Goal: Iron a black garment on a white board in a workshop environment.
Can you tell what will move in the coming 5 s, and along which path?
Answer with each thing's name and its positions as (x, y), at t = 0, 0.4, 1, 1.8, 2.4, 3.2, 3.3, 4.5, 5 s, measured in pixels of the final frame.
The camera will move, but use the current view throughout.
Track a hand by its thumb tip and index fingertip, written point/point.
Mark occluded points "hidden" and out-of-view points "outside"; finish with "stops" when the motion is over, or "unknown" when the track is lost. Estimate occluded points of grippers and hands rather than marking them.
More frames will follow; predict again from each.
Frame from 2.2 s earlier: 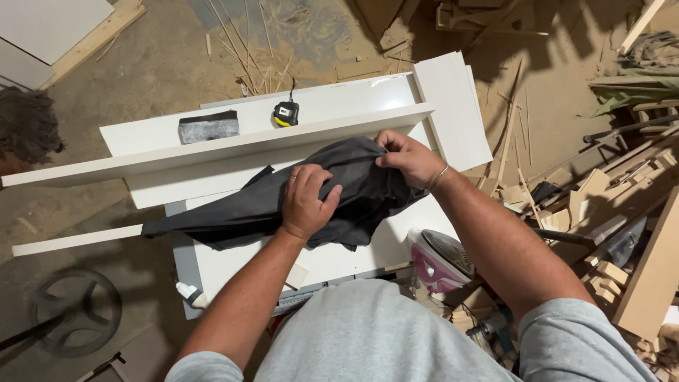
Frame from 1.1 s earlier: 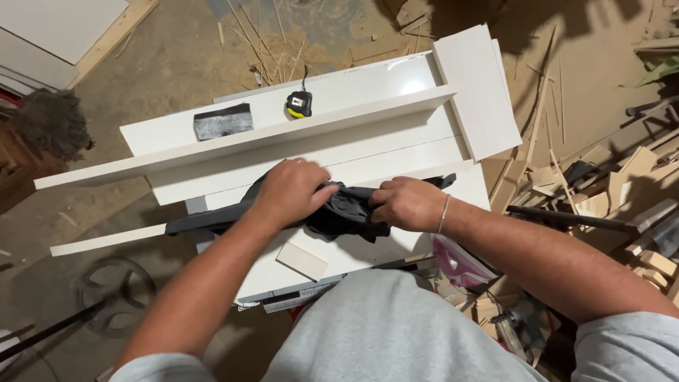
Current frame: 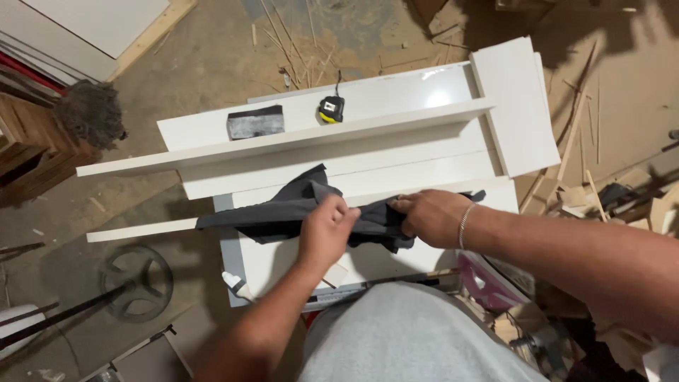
black cloth garment: (345, 219) (343, 218) (351, 212) (352, 212) (349, 215) (353, 200) (356, 201) (357, 204) (355, 208)
left hand: (355, 211)/(345, 211) (341, 219)/(335, 210) (327, 204)/(326, 209) (341, 219)/(330, 211) (275, 220)/(276, 220) (317, 214)/(310, 199) (317, 214)/(310, 200) (310, 218)/(303, 203) (395, 211)/(394, 194)
right hand: (409, 229)/(411, 233) (411, 223)/(411, 231) (416, 222)/(412, 228) (416, 223)/(413, 229) (416, 225)/(412, 230) (445, 174)/(447, 168) (454, 193)/(459, 180) (486, 197)/(485, 181) (492, 195)/(490, 179)

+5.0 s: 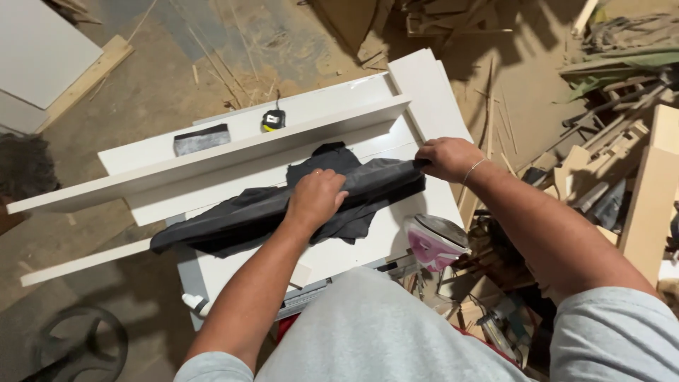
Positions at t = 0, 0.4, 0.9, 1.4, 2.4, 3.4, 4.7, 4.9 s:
left hand: (343, 197)/(340, 182) (338, 197)/(331, 184) (342, 192)/(336, 181) (342, 193)/(336, 181) (280, 214)/(272, 200) (165, 215)/(170, 221) (347, 194)/(342, 178) (371, 191)/(367, 174)
right hand: (423, 171)/(419, 158) (421, 170)/(419, 157) (423, 157)/(429, 159) (436, 152)/(442, 153) (416, 172)/(416, 163) (418, 171)/(417, 161) (423, 173)/(420, 154) (468, 179)/(473, 174)

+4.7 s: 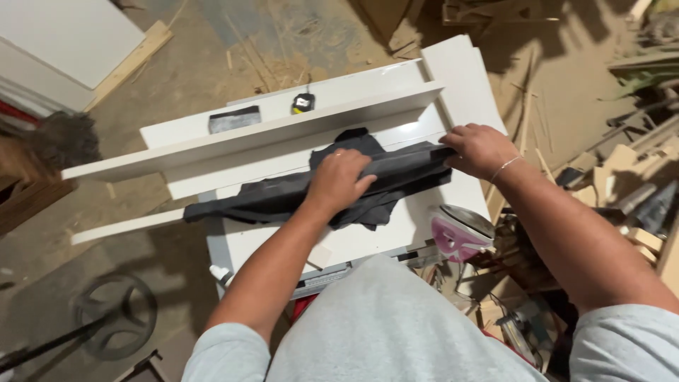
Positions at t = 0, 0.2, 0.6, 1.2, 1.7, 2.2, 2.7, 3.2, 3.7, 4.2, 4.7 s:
black cloth garment: (331, 185) (335, 180) (342, 177) (351, 174) (343, 176) (323, 184) (323, 187) (326, 185) (344, 176) stops
pink and white iron: (460, 233) (460, 233) (460, 233) (461, 232) (492, 193) (441, 158) (427, 156) (414, 162) (510, 177) (510, 227) (509, 215)
left hand: (371, 178)/(367, 162) (395, 177)/(392, 160) (422, 169)/(419, 155) (460, 158)/(453, 147) (408, 170)/(401, 153) (364, 182)/(359, 169) (362, 183)/(357, 171) (361, 184)/(355, 171) (416, 165)/(411, 153) (463, 149)/(463, 144) (459, 151)/(454, 152)
right hand: (449, 161)/(448, 142) (496, 170)/(502, 165) (432, 273)/(450, 258) (438, 255)/(447, 248) (471, 218)/(485, 219) (446, 165)/(461, 151) (433, 163)/(451, 154) (416, 168)/(437, 156) (507, 175)/(520, 182) (508, 230)/(517, 237) (507, 221)/(517, 226)

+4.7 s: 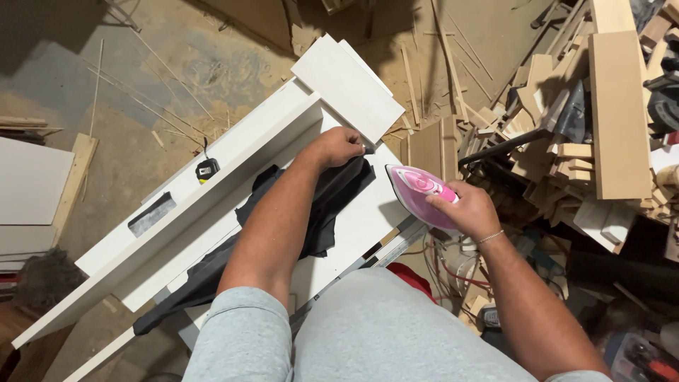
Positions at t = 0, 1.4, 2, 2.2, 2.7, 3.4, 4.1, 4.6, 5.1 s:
black cloth garment: (265, 221) (251, 246) (242, 252) (243, 251) (250, 252) (258, 242) stops
pink and white iron: (424, 196) (310, 186) (314, 184) (315, 183) (319, 187) (323, 183) stops
left hand: (363, 150)/(361, 151) (251, 253)/(241, 243) (221, 276)/(210, 268) (221, 277)/(210, 268) (218, 281)/(208, 274) (226, 274)/(209, 275) (224, 280)/(214, 278) (224, 280)/(214, 276) (228, 277)/(210, 260)
right hand: (427, 201)/(441, 200) (314, 195)/(326, 172) (317, 187)/(330, 165) (312, 188)/(330, 169) (312, 195)/(331, 173) (313, 188)/(330, 164) (323, 190)/(338, 167) stops

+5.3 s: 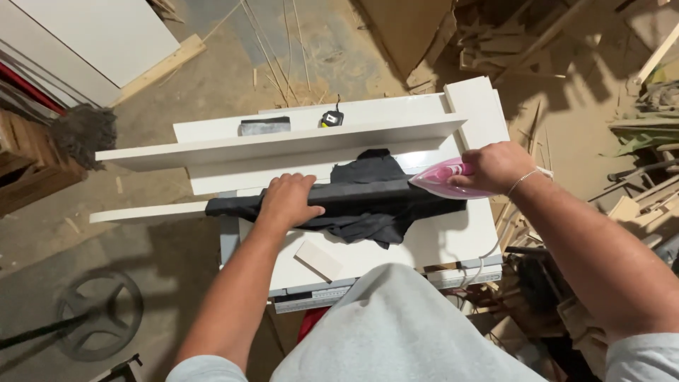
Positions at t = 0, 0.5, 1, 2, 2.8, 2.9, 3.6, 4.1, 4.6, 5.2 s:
pink and white iron: (450, 178) (447, 174) (450, 177) (370, 185) (452, 179) (440, 182) (381, 190) (452, 181) stops
left hand: (323, 211)/(316, 180) (335, 300)/(334, 291) (329, 200)/(322, 185) (313, 206)/(301, 195) stops
right hand: (450, 178)/(471, 171) (448, 178)/(474, 170) (451, 178)/(471, 171) (361, 189)/(381, 178) (449, 181)/(469, 172) (436, 181)/(456, 172) (367, 190)/(395, 181) (441, 180)/(465, 174) (442, 175)/(468, 169) (442, 174)/(468, 167)

